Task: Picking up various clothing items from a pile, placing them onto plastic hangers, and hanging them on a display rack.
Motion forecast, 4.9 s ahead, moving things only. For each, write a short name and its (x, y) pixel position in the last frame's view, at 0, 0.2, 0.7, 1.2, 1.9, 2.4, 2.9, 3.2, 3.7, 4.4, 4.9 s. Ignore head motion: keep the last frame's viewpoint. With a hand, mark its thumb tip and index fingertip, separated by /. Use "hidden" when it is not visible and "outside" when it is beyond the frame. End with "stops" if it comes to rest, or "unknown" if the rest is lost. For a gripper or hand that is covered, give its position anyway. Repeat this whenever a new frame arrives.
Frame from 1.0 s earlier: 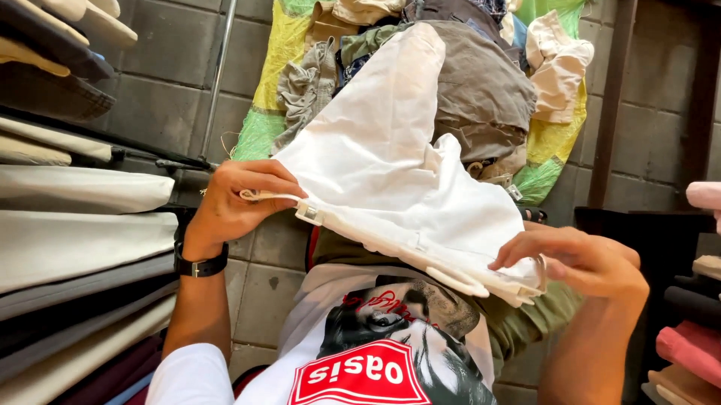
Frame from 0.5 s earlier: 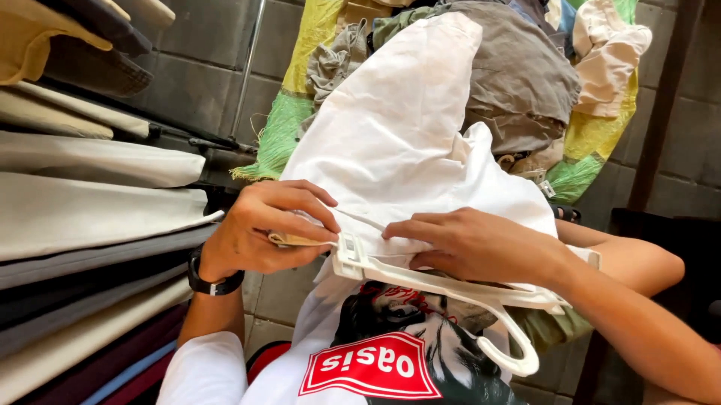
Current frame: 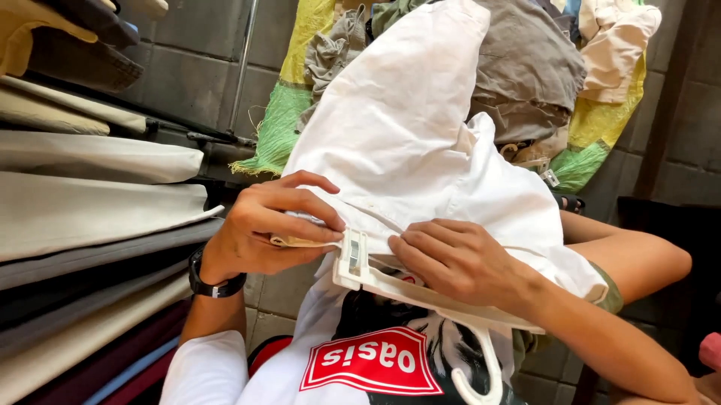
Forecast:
white shorts: (411, 169) (412, 178) (428, 193) (435, 203) (477, 177) (472, 176) (442, 156) (456, 158) (475, 188) (493, 167) (613, 152)
white plastic clip hanger: (439, 304) (422, 304) (424, 325) (430, 331) (497, 231) (526, 152) (512, 157) (520, 165) (512, 185) (543, 206) (667, 202)
left hand: (336, 241)/(337, 246) (324, 239)/(328, 233) (316, 246)/(321, 254) (316, 264)/(320, 267) (428, 85)/(424, 92) (441, 67)/(444, 46) (557, 272)/(615, 215) (545, 261)/(590, 229) (438, 100)/(437, 97) (479, 121)/(492, 114) (683, 71)/(694, 68)
right hand: (402, 255)/(392, 254) (406, 286)/(410, 283) (477, 383)/(444, 309) (461, 306)/(436, 239) (527, 327)/(521, 313) (571, 258)/(578, 241) (556, 272)/(557, 277) (550, 263)/(606, 224) (549, 228)/(535, 221) (549, 261)/(532, 246) (646, 278)/(623, 254)

